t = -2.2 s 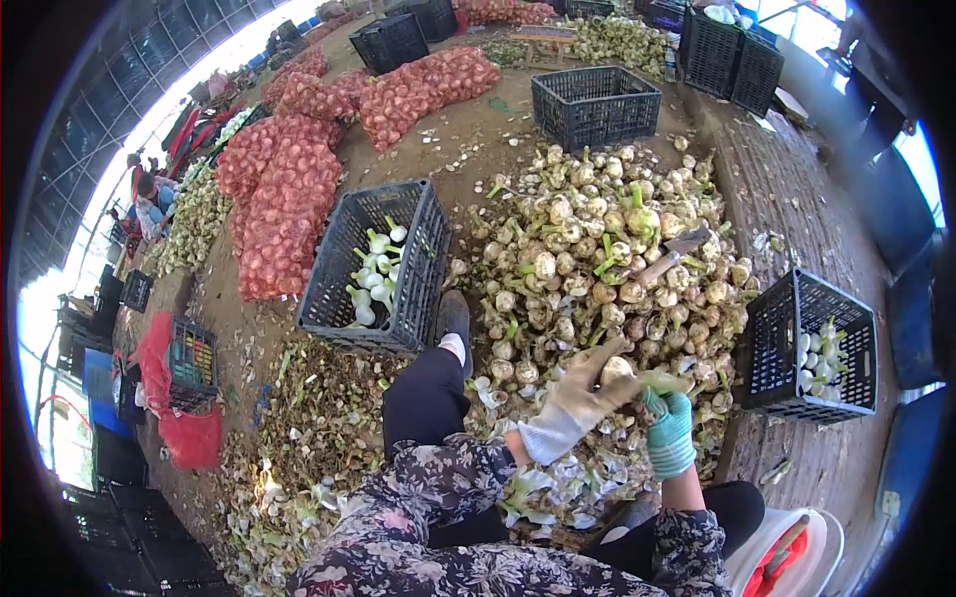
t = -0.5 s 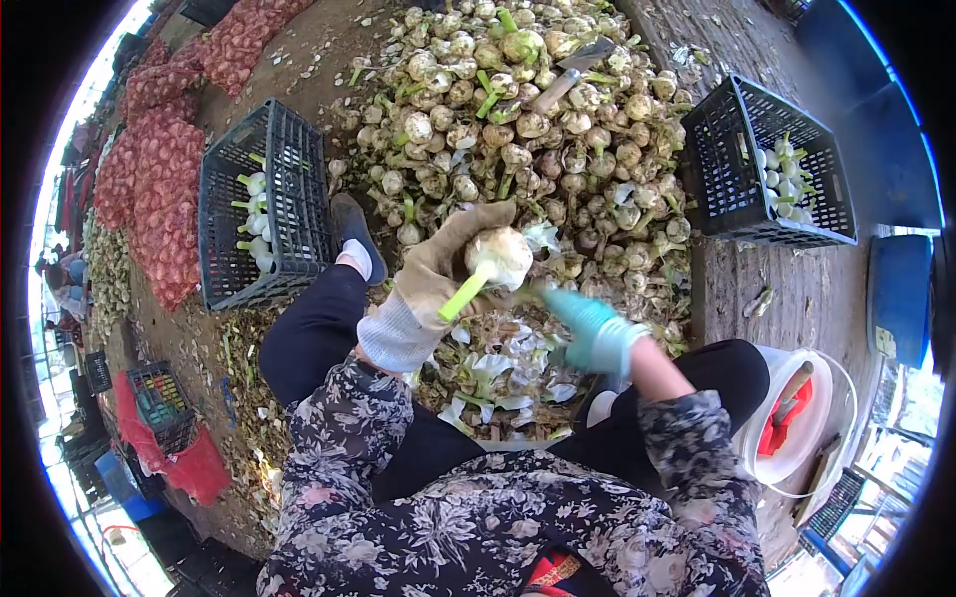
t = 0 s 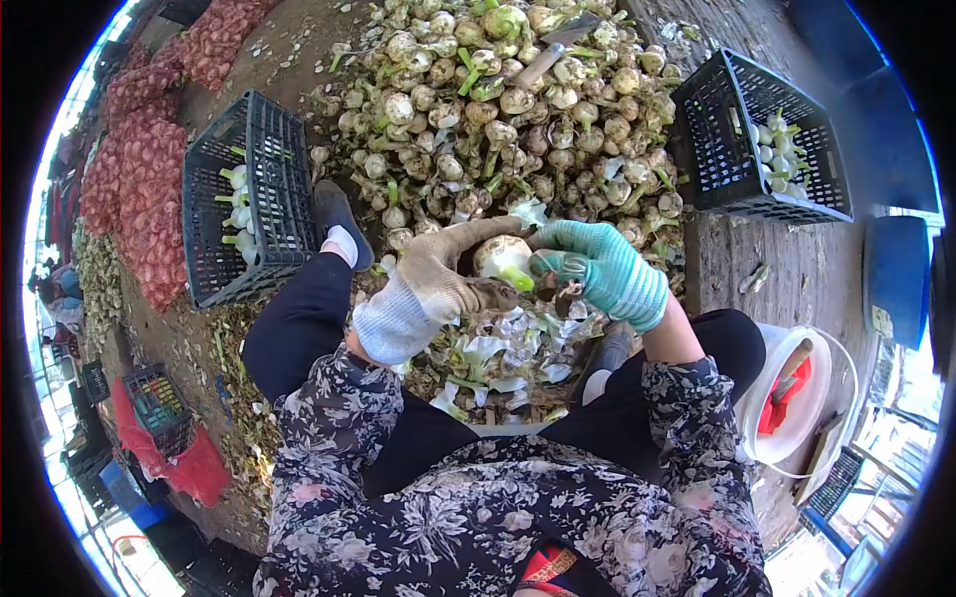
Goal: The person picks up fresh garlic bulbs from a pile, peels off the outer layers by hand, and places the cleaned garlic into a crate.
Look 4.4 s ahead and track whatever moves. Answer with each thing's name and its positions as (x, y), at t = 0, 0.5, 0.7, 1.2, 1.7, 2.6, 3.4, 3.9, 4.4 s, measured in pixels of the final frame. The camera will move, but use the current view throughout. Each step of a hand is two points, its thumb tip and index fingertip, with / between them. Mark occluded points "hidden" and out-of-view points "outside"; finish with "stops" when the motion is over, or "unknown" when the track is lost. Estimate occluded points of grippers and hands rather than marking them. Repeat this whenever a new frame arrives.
garlic bulb with green stalk: (503, 260) (512, 264) (516, 243) (492, 262) (494, 258) (497, 246) (458, 267) (644, 223) (750, 239)
tan work glove with white cuff: (423, 287) (430, 280) (429, 279) (424, 290) (433, 279) (433, 282) (415, 274) (261, 402) (341, 390)
left hand: (516, 308)/(513, 225) (516, 299)/(516, 227) (516, 279)/(516, 210) (502, 307)/(519, 218) (510, 294)/(500, 198) (500, 271)/(501, 203) (444, 206)/(473, 191) (249, 353)/(219, 351) (336, 367)/(319, 357)
right hand: (537, 260)/(527, 246) (551, 253)/(549, 238) (548, 242)/(546, 218) (555, 229)/(547, 218) (526, 256)/(520, 237) (535, 262)/(534, 253) (485, 311)/(494, 218) (656, 217)/(652, 187) (786, 246)/(759, 217)

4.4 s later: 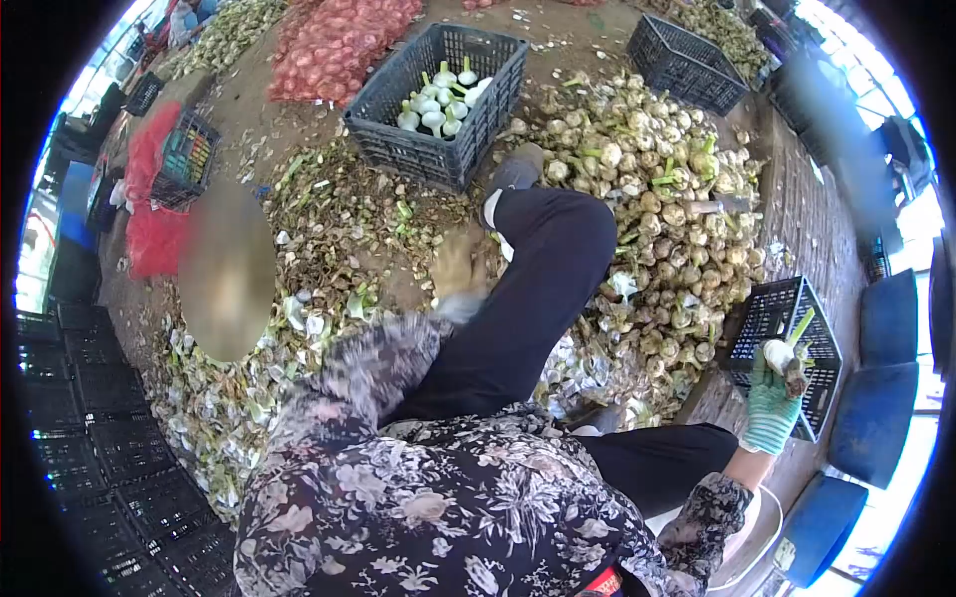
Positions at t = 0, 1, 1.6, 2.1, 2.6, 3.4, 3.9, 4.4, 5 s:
garlic bulb with green stalk: hidden hidden hidden hidden hidden (700, 315) (718, 262) (715, 274) (698, 275)
tan work glove with white cuff: (456, 273) (497, 299) (510, 298) hidden hidden (647, 286) (687, 256) (686, 265) (665, 256)
left hand: (473, 254)/(467, 236) (512, 319)/(515, 275) (531, 337)/(549, 289) (498, 306)/(510, 271) (454, 188)/(446, 149) (715, 279)/(709, 311) (720, 300)/(733, 239) (710, 312)/(730, 251) (708, 281)/(704, 269)
right hand: (797, 363)/(789, 346) (573, 293)/(591, 276) (521, 338)/(535, 339) (537, 321)/(552, 307) (631, 325)/(636, 324) (751, 289)/(750, 264) (740, 281)/(739, 273) (727, 291)/(732, 281) (702, 299)/(715, 280)

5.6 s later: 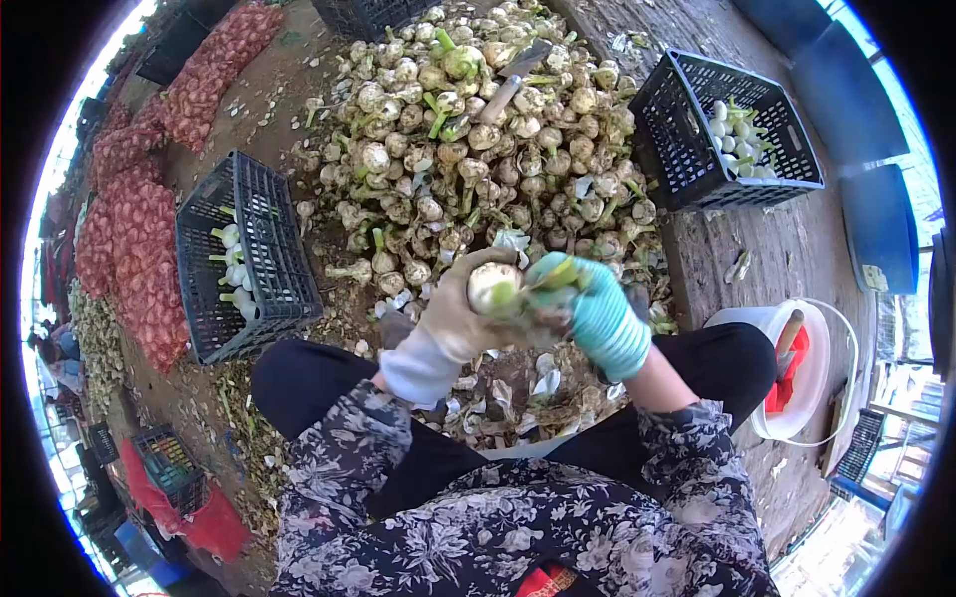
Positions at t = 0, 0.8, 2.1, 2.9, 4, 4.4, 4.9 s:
garlic bulb with green stalk: (494, 290) (490, 303) (455, 300) (465, 328) (434, 297) (440, 274) (427, 281)
tan work glove with white cuff: (444, 328) (424, 333) (417, 307) (438, 313) (393, 306) (404, 305) (386, 300)
left hand: (530, 321)/(512, 258) (503, 339)/(492, 274) (435, 249)/(437, 225) (487, 280)/(487, 237) (414, 235)/(429, 238) (413, 236)/(416, 218) (379, 234)/(401, 241)
right hand: (532, 298)/(526, 283) (532, 288)/(521, 269) (476, 289)/(473, 277) (489, 269)/(468, 275) (454, 308)/(454, 267) (465, 248)/(452, 233) (511, 247)/(490, 252)

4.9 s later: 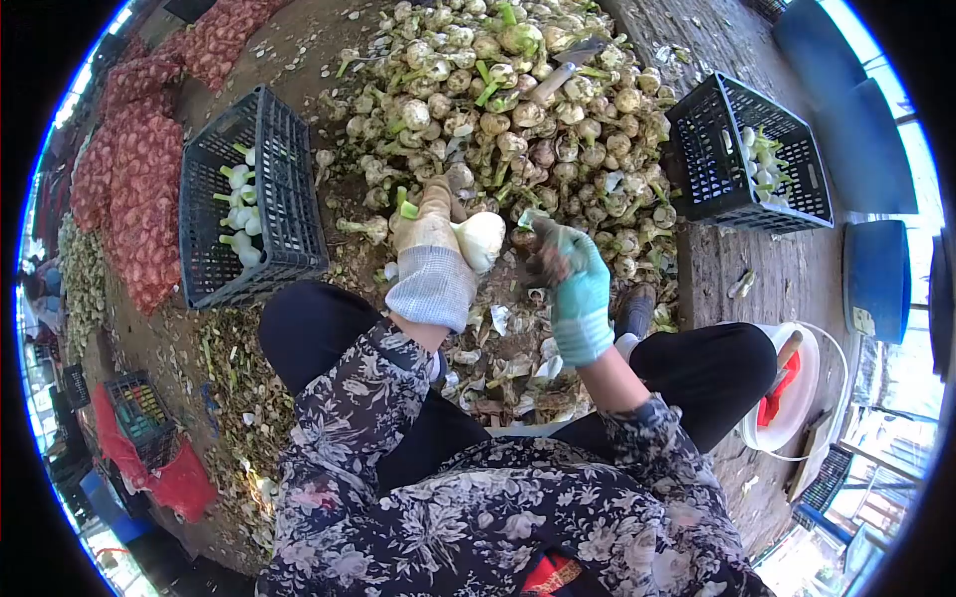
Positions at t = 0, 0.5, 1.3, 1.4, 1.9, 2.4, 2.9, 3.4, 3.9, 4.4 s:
garlic bulb with green stalk: (478, 240) (492, 254) (497, 253) (504, 259) (759, 150) hidden hidden hidden hidden hidden
tan work glove with white cuff: (430, 254) (446, 267) (444, 256) (453, 258) (482, 257) (449, 252) (452, 267) (497, 315) (564, 376) (624, 320)
left hand: (436, 184)/(457, 195) (457, 197)/(475, 202) (470, 181)/(497, 194) (471, 184)/(494, 197) (552, 221)/(534, 189) (498, 220)/(469, 174) (507, 234)/(495, 204) (563, 272)/(570, 259) (623, 334)/(643, 316) (588, 483)/(621, 433)
right hand: (573, 221)/(546, 223) (512, 249)/(514, 236) (511, 289)/(533, 197) (497, 286)/(511, 220) (769, 162)/(752, 157) (608, 324)/(516, 294) (687, 411)/(649, 374) (633, 291)/(621, 257) (650, 310)/(635, 294) (701, 287)/(673, 268)

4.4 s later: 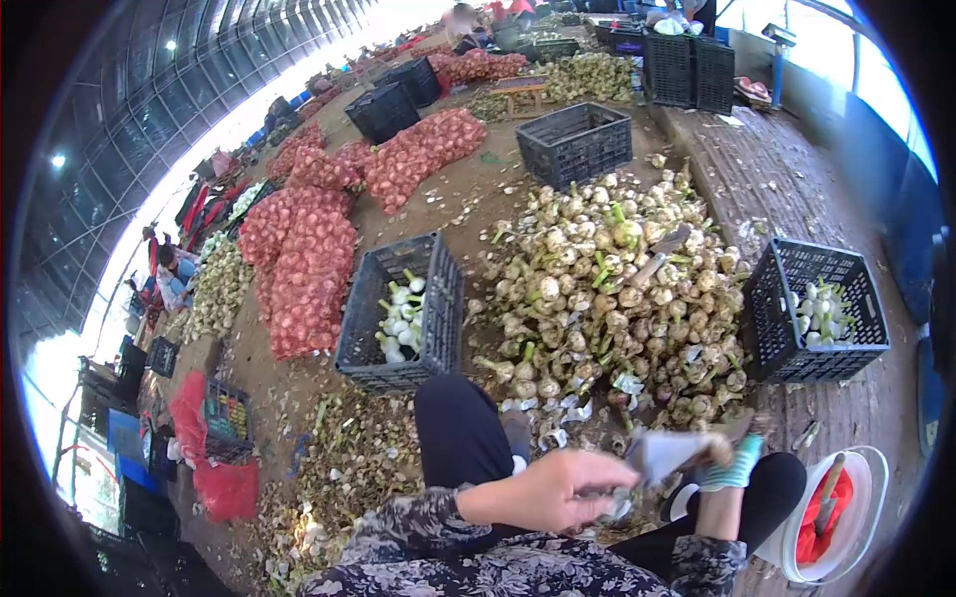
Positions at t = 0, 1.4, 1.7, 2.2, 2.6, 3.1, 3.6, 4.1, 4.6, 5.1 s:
left hand: (603, 505)/(633, 478) outside/(843, 572) outside/(835, 574) outside/(827, 573) outside/(827, 573) unknown

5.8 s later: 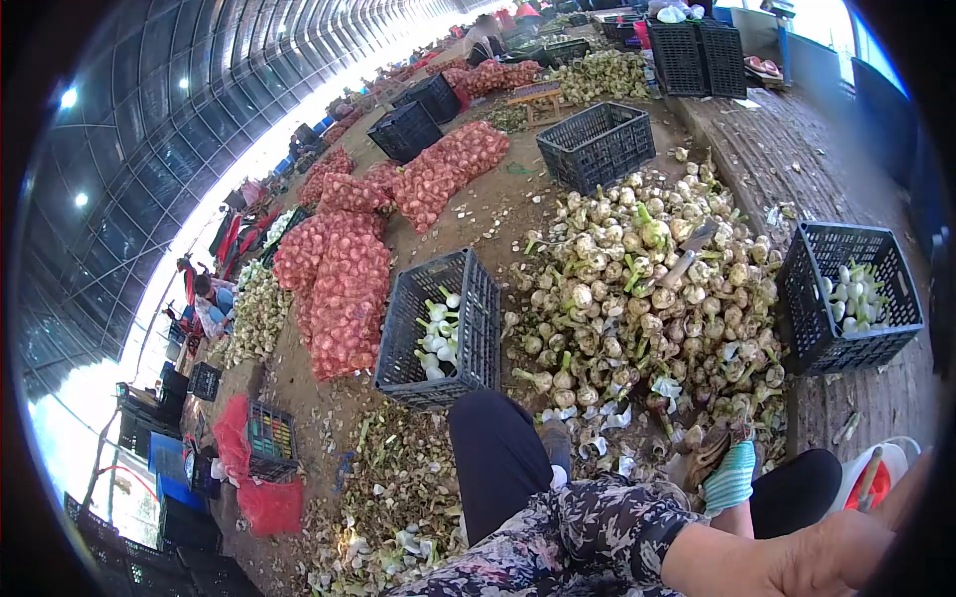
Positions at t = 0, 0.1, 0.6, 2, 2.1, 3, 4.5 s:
tan work glove with white cuff: (701, 457) (701, 456) (701, 455) (708, 384) (700, 374) (614, 404) (615, 448)
right hand: (739, 418)/(726, 410) (738, 419)/(724, 411) (735, 420)/(718, 411) (767, 328)/(730, 320) (759, 312)/(731, 308) (619, 441)/(636, 404) (595, 493)/(596, 482)

